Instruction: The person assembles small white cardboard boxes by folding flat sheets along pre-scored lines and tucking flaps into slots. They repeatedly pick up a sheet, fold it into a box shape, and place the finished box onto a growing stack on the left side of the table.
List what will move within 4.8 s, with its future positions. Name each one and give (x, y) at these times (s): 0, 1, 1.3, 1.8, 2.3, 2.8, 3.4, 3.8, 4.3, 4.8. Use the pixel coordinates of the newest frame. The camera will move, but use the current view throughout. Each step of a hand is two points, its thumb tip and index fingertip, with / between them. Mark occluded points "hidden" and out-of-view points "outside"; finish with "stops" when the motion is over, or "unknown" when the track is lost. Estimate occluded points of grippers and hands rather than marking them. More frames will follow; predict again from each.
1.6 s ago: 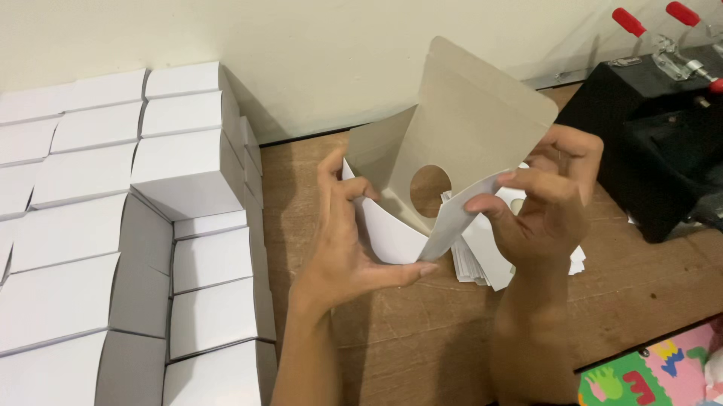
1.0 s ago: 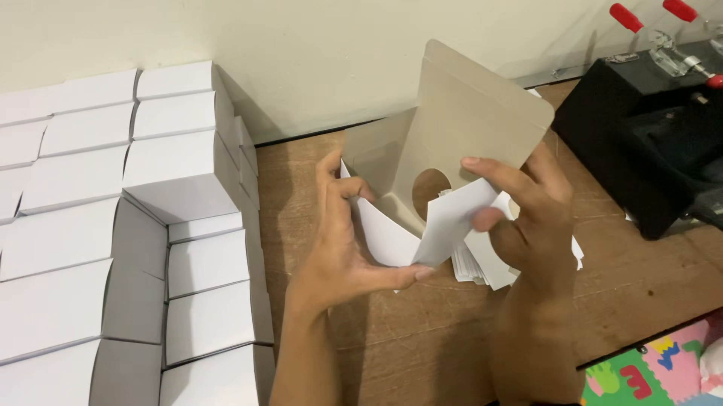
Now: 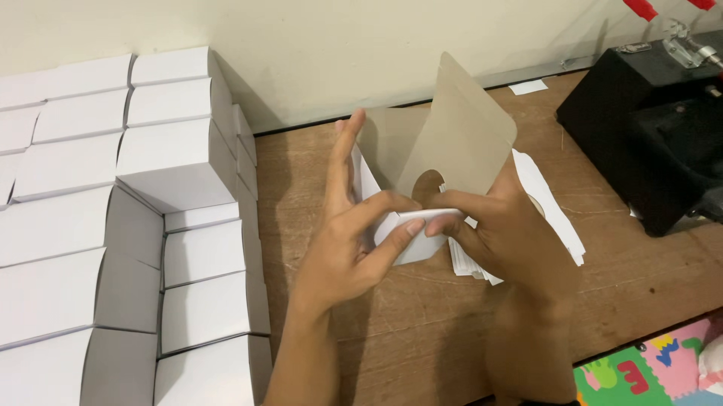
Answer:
white cardboard box with oval window: (409, 197) (376, 195) (396, 207) (392, 195) (389, 193) (446, 210) (455, 223) (451, 217) (419, 179) (419, 170)
left hand: (420, 219)/(424, 217) (373, 202)/(363, 222) (394, 209)/(384, 232) (401, 208)/(390, 230) (390, 202)/(379, 237) (336, 223)/(327, 143) (434, 282)/(418, 181) (447, 269)/(444, 191) (450, 208)/(402, 144) (429, 193)/(426, 164)
right hand: (433, 221)/(428, 217) (415, 196)/(415, 203) (429, 220)/(448, 221) (423, 207)/(421, 207) (435, 204)/(427, 205) (529, 187)/(512, 185) (516, 183)/(478, 149) (486, 201)/(478, 154) (403, 207)/(421, 153) (436, 176)/(428, 163)

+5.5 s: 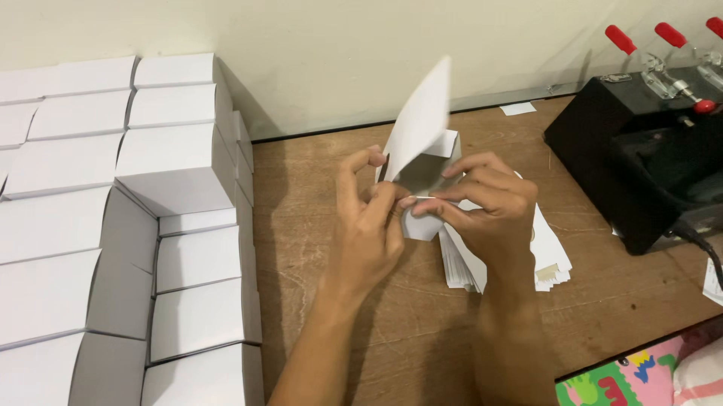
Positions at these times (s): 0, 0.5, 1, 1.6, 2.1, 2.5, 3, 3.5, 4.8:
white cardboard box with oval window: (418, 183) (417, 182) (428, 188) (439, 203) (445, 224) (440, 219) (445, 244) (436, 253) (422, 238)
left hand: (411, 194)/(405, 203) (407, 191)/(404, 197) (436, 233)/(407, 153) (423, 260)/(419, 174) (421, 276)/(447, 205) (418, 271)/(422, 192) (408, 302)/(393, 171) (408, 291)/(399, 193) (410, 221)/(407, 195)
right hand: (414, 199)/(430, 197) (420, 200)/(426, 198) (429, 196)/(428, 186) (475, 191)/(472, 165) (459, 214)/(498, 180) (463, 209)/(485, 192) (498, 214)/(507, 186) (532, 303)/(473, 220) (442, 237)/(433, 191)

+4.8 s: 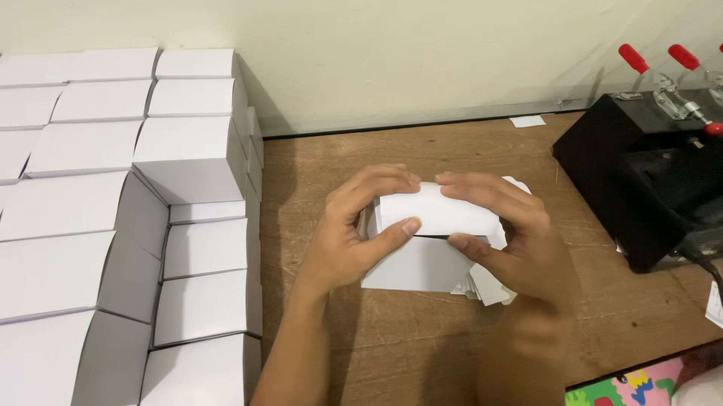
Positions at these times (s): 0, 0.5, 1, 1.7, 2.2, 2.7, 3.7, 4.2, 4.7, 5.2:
white cardboard box with oval window: (429, 237) (417, 245) (406, 273) (441, 269) (456, 242) (437, 226) (402, 198) (404, 180) (391, 188) (388, 196)
left hand: (419, 219)/(417, 194) (407, 198)/(407, 201) (422, 207)/(423, 226) (395, 188)/(405, 168) (440, 254)/(422, 160) (436, 252)/(410, 158) (391, 181)/(383, 160) (412, 197)/(390, 143) (394, 192)/(380, 146) (371, 179)/(368, 147)
right hand: (449, 238)/(442, 192) (436, 213)/(437, 203) (456, 220)/(446, 214) (471, 201)/(478, 184) (513, 219)/(513, 192) (478, 239)/(467, 220) (448, 220)/(451, 202) (459, 215)/(459, 194) (418, 242)/(421, 219) (403, 240)/(399, 217)

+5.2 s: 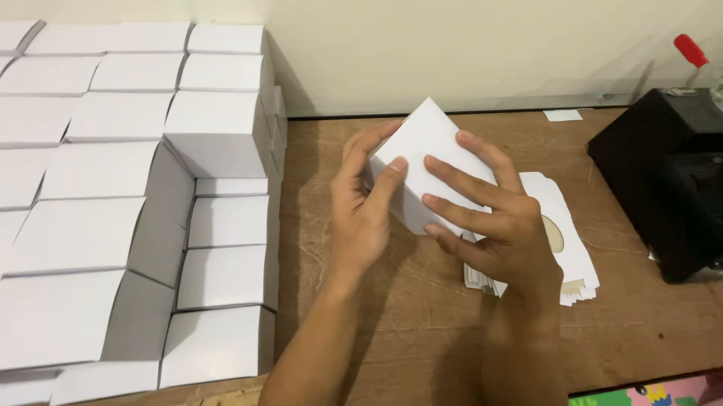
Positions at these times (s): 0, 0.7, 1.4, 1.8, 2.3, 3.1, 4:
white cardboard box with oval window: (429, 169) (274, 201) (195, 178) (230, 173) stops
white cardboard box blank with oval window: (537, 231) (537, 231) (537, 231) (537, 231) (537, 231) (561, 234) (544, 228)
left hand: (401, 161)/(400, 128) (241, 236)/(213, 186) (232, 252)/(185, 196) (267, 256)/(218, 201) (445, 298)/(424, 241) (524, 304)/(511, 262) (499, 293)/(489, 261)
right hand: (428, 226)/(426, 202) (297, 244)/(281, 218) (225, 204)/(203, 182) (249, 206)/(220, 181) (387, 250)/(387, 225) (521, 297)/(524, 255) (528, 275)/(534, 269)

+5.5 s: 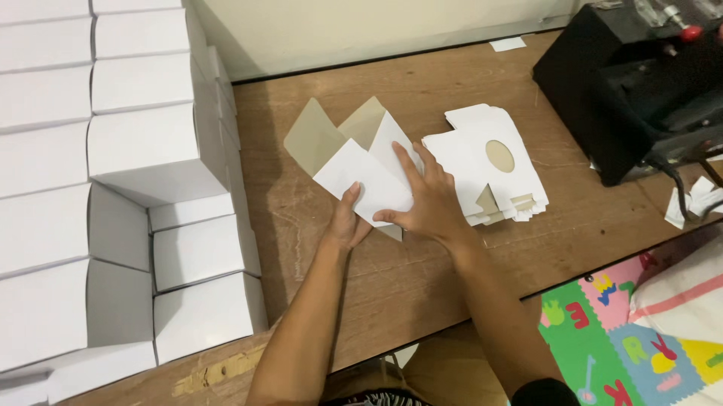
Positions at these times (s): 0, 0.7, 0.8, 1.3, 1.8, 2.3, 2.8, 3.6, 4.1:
white cardboard box blank with oval window: (361, 169) (383, 178) (373, 184) (340, 219) (334, 216) (334, 216) (335, 223) (344, 213) (342, 217)
left hand: (354, 173)/(376, 156) (343, 182)/(339, 183) (342, 193)/(302, 175) (369, 210)/(379, 188) (373, 211)/(378, 186) (366, 206)/(378, 187) (362, 210)/(377, 185) (367, 250)/(346, 223) (380, 263)/(384, 240)
right hand: (367, 219)/(395, 142) (410, 186)/(419, 165) (407, 179)/(411, 169) (373, 210)/(385, 190) (376, 223)/(383, 197) (393, 257)/(402, 228) (379, 270)/(379, 239) (397, 231)/(377, 222) (393, 245)/(383, 235)

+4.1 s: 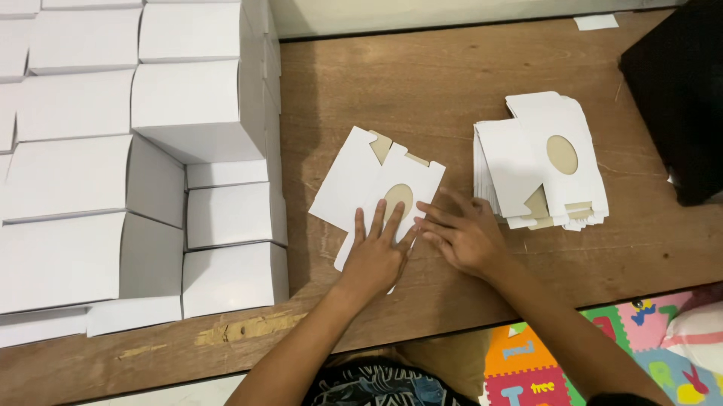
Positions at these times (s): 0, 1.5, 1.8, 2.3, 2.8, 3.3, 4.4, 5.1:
white cardboard box blank with oval window: (378, 203) (392, 173) (414, 150) (413, 174) (371, 168) (379, 169) (384, 173) (378, 175)
left hand: (409, 252)/(417, 229) (368, 263)/(369, 260) (385, 223)/(317, 182) (408, 253)/(377, 189) (386, 218)/(358, 192) (393, 231)/(349, 192) (379, 237)/(347, 194) (377, 218)/(345, 176)
right hand: (425, 235)/(416, 222) (417, 200)/(426, 178) (480, 176)/(441, 170) (460, 168)/(447, 164) (443, 177)/(439, 149) (400, 226)/(396, 184) (425, 217)/(413, 199) (416, 220)/(410, 200)

